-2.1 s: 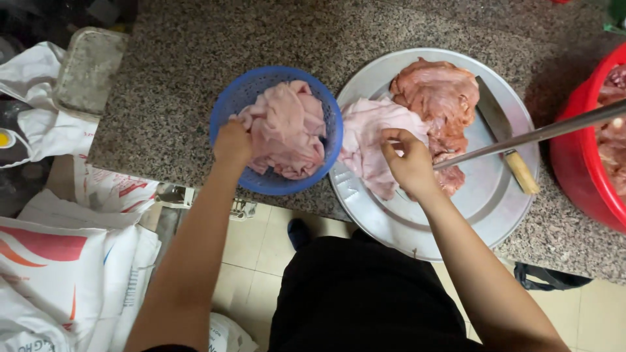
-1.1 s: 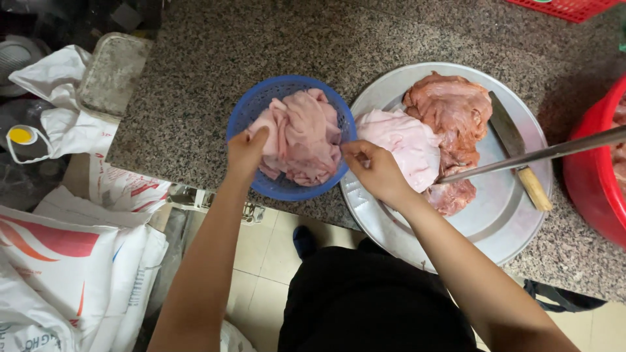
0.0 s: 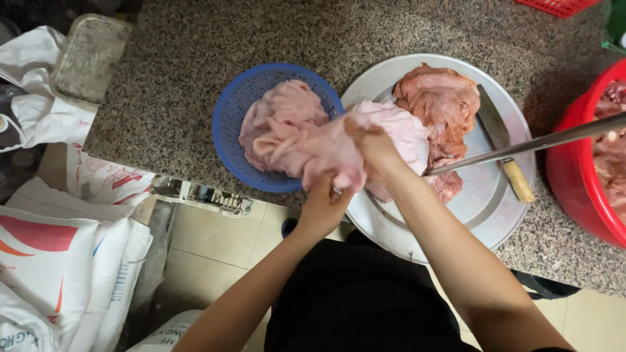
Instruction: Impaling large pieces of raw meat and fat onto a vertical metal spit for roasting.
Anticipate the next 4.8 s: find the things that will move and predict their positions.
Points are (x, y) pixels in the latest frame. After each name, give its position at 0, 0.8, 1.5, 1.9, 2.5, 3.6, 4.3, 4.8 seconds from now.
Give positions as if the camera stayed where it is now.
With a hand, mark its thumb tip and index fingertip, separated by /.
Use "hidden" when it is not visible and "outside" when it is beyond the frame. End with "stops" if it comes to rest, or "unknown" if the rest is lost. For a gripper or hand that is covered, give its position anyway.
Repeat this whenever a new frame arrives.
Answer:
pale pink pork fat sheet: (328, 154) (396, 141) (403, 138) (403, 138) (403, 138) hidden hidden hidden
pork fat slab with red patch: hidden hidden (288, 115) (284, 111) (299, 133) (393, 148) (410, 145) (410, 145)
large pink pork fat sheet: hidden hidden hidden hidden hidden (289, 139) (297, 118) (329, 120)
left hand: (350, 190)/(341, 178) (352, 181)/(355, 158) (282, 127)/(266, 111) (246, 101)/(251, 98) (324, 63)/(319, 86) (276, 144)/(273, 130) (305, 84)/(307, 80) (351, 96)/(352, 88)
right hand: (349, 122)/(341, 134) (390, 99)/(391, 93) (354, 143)/(353, 129) (352, 146)/(347, 136) (314, 121)/(307, 113) (364, 137)/(370, 117) (333, 139)/(335, 114) (332, 133)/(343, 99)

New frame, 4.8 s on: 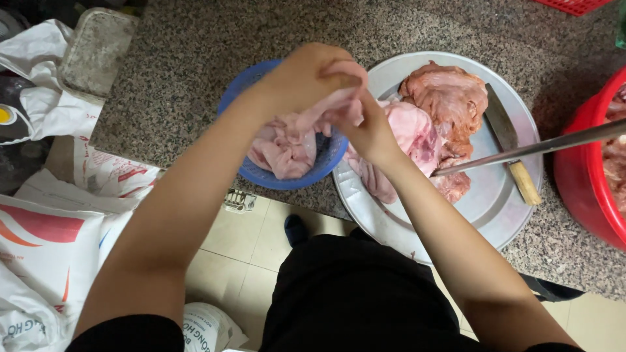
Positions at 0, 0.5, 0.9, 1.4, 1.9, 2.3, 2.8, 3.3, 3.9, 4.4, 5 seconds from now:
large pink pork fat sheet: (331, 106) (424, 119) (445, 115) (440, 110) (442, 108) (434, 116) (430, 122) (435, 118) (441, 117) (331, 76) (291, 125)
narrow pork fat strip: hidden (295, 114) (294, 112) (268, 103) (218, 72) (267, 117) hidden hidden hidden hidden hidden
smooth ragged-edged pork fat piece: hidden hidden hidden hidden hidden hidden (274, 121) (276, 107) (247, 72) (226, 57) (263, 93)
left hand: (355, 81)/(356, 74) (305, 124)/(295, 99) (294, 116)/(288, 102) (250, 70)/(253, 73) (206, 31)/(209, 30) (280, 130)/(276, 121) (297, 130)/(293, 124) (272, 94)/(272, 91) (247, 32)/(251, 47) (206, 23)/(232, 32) (242, 60)/(270, 71)
right hand: (333, 120)/(347, 86) (444, 75)/(436, 82) (485, 69)/(479, 77) (478, 61)/(473, 70) (475, 62)/(471, 71) (468, 73)/(462, 82) (459, 87)/(454, 91) (460, 84)/(456, 83) (462, 76)/(457, 82) (346, 73)/(351, 65) (377, 145)/(399, 114)

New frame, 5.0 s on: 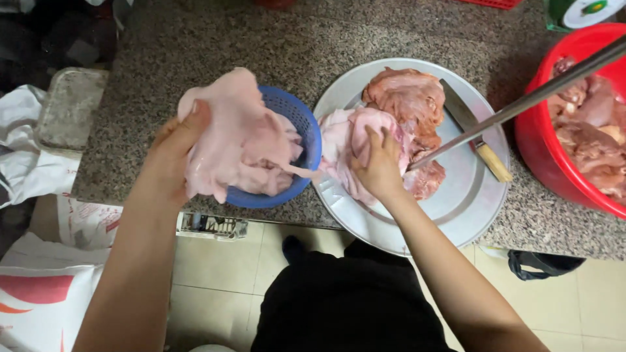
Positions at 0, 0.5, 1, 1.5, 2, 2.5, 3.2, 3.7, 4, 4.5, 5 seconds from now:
pork fat slab with red patch: (372, 142) (368, 159) (361, 160) (363, 162) (336, 102) (260, 156) (260, 156) (260, 156) hidden hidden hidden
smooth ragged-edged pork fat piece: (227, 135) (188, 196) (145, 230) (162, 212) (159, 227) (176, 218) (198, 205) (189, 215) (174, 223) (163, 224) (158, 239)
whitish pork fat sheets: hidden hidden hidden hidden (358, 186) (358, 186) (345, 151) (338, 115) (249, 118) (236, 162) (236, 162)
small crumpled pork fat piece: hidden hidden hidden hidden hidden hidden hidden (324, 181) (324, 181) (338, 153) (344, 144)
left hand: (201, 110)/(231, 114) (158, 169)/(194, 168) (109, 213)/(148, 187) (128, 216)/(171, 189) (117, 212)/(158, 189) (141, 201)/(175, 182) (154, 226)/(179, 210) (156, 228)/(178, 212) (123, 208)/(160, 189) (128, 206)/(167, 187) (117, 225)/(159, 194)
right hand: (347, 163)/(362, 131) (364, 170)/(380, 129) (373, 149)/(378, 139) (374, 131)/(374, 120) (352, 74)/(343, 53) (330, 155)/(328, 123) (358, 151)/(363, 134) (366, 98)/(372, 87) (274, 113)/(270, 97) (338, 175)/(332, 126) (358, 144)/(353, 129)

